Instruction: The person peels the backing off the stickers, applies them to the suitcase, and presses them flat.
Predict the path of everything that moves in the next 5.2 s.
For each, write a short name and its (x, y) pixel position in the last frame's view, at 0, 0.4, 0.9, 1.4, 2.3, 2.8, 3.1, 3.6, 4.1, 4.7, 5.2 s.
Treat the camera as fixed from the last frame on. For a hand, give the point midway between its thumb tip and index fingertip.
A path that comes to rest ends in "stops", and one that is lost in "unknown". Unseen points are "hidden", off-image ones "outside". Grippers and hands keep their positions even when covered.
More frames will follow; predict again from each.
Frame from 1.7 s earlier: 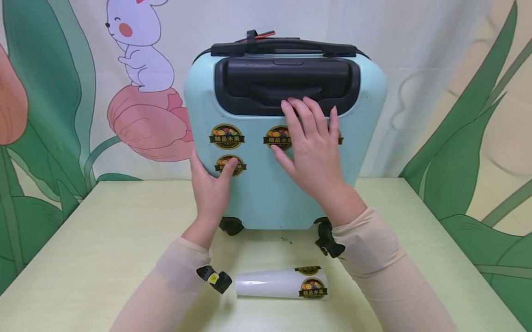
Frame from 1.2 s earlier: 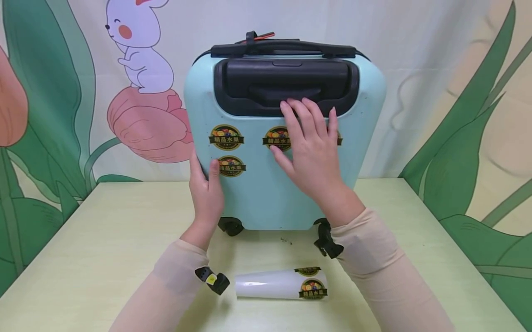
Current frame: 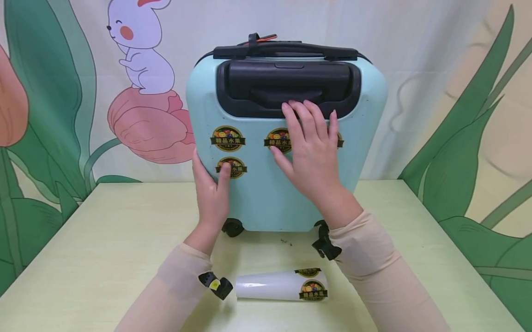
left hand: (219, 152) (227, 154) (215, 154) (225, 157) (213, 157) (218, 160) (215, 161) (208, 164) (210, 171) (210, 195) (221, 216)

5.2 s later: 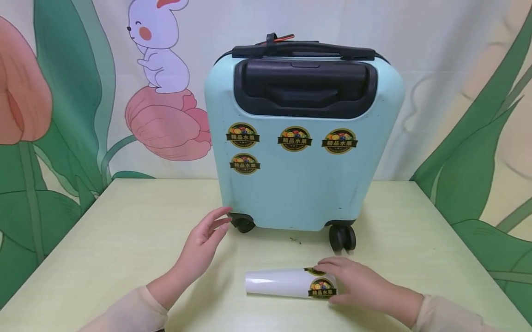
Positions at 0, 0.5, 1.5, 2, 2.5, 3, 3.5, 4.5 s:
white curled sticker backing sheet: (291, 284) (284, 260) (264, 242) (267, 243) (264, 245) (261, 247) (267, 250) (280, 274)
black and gold fruit sticker: (322, 288) (311, 267) (300, 248) (302, 251) (301, 251) (300, 253) (303, 251) (311, 244)
left hand: (234, 212) (266, 253) (292, 249) (296, 251) (295, 251) (294, 251) (294, 253) (301, 262)
right hand: (317, 275) (309, 258) (296, 249) (295, 251) (293, 251) (295, 250) (300, 244) (313, 230)

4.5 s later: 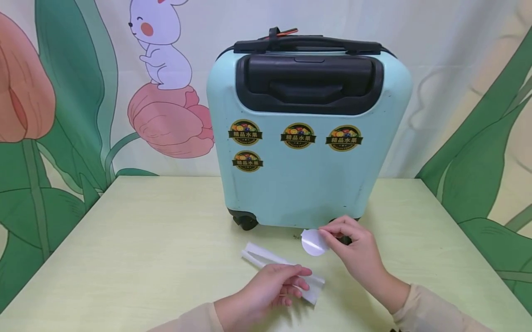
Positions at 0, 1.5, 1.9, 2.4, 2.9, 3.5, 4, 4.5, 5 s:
black and gold fruit sticker: (314, 243) (301, 225) (300, 206) (294, 175) (295, 167) stops
left hand: (304, 261) (288, 224) (288, 209) (276, 198) (272, 169) (285, 127) (283, 141) (284, 142) (286, 131)
right hand: (316, 229) (311, 223) (311, 209) (306, 181) (305, 174) stops

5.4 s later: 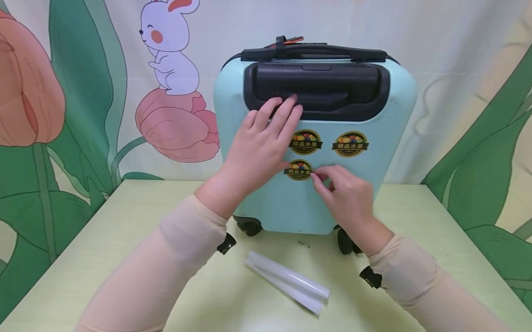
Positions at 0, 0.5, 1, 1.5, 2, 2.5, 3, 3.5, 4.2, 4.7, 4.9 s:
left hand: (292, 140) (294, 135) (288, 124) (294, 127) stops
right hand: (311, 174) (279, 203) (288, 197) (310, 198) (298, 198) (282, 198) (291, 193) (299, 192) (279, 192) (299, 190) (305, 190)

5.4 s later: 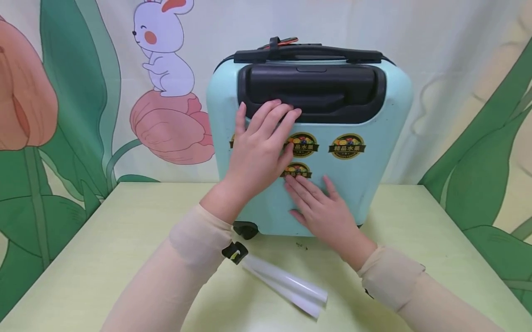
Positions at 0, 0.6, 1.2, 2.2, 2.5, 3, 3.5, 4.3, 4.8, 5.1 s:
left hand: (292, 129) (293, 131) (293, 130) (293, 129) (293, 129) (292, 129) (291, 130) (292, 132) (293, 262) (285, 286)
right hand: (287, 194) (282, 192) (280, 192) (291, 182) (281, 189) (283, 193) (297, 192) (306, 208) (305, 265) (304, 269)

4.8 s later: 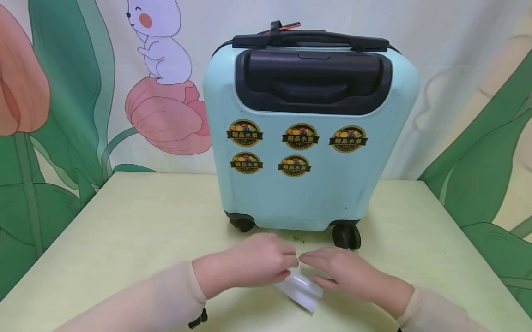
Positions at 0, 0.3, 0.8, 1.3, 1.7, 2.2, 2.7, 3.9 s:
white curled sticker backing sheet: (287, 280) (282, 278) (275, 273) (288, 279) (288, 285) (282, 288) (281, 287) (267, 291)
black and gold fruit sticker: hidden hidden (302, 259) (305, 241) (295, 243) (293, 246) (298, 244) (298, 240)
left hand: (290, 257) (282, 280) (286, 262) (295, 246) (296, 248) (297, 253) (292, 256) (303, 251)
right hand: (301, 260) (301, 263) (308, 243) (299, 248) (296, 249) (295, 253) (301, 251) (309, 240)

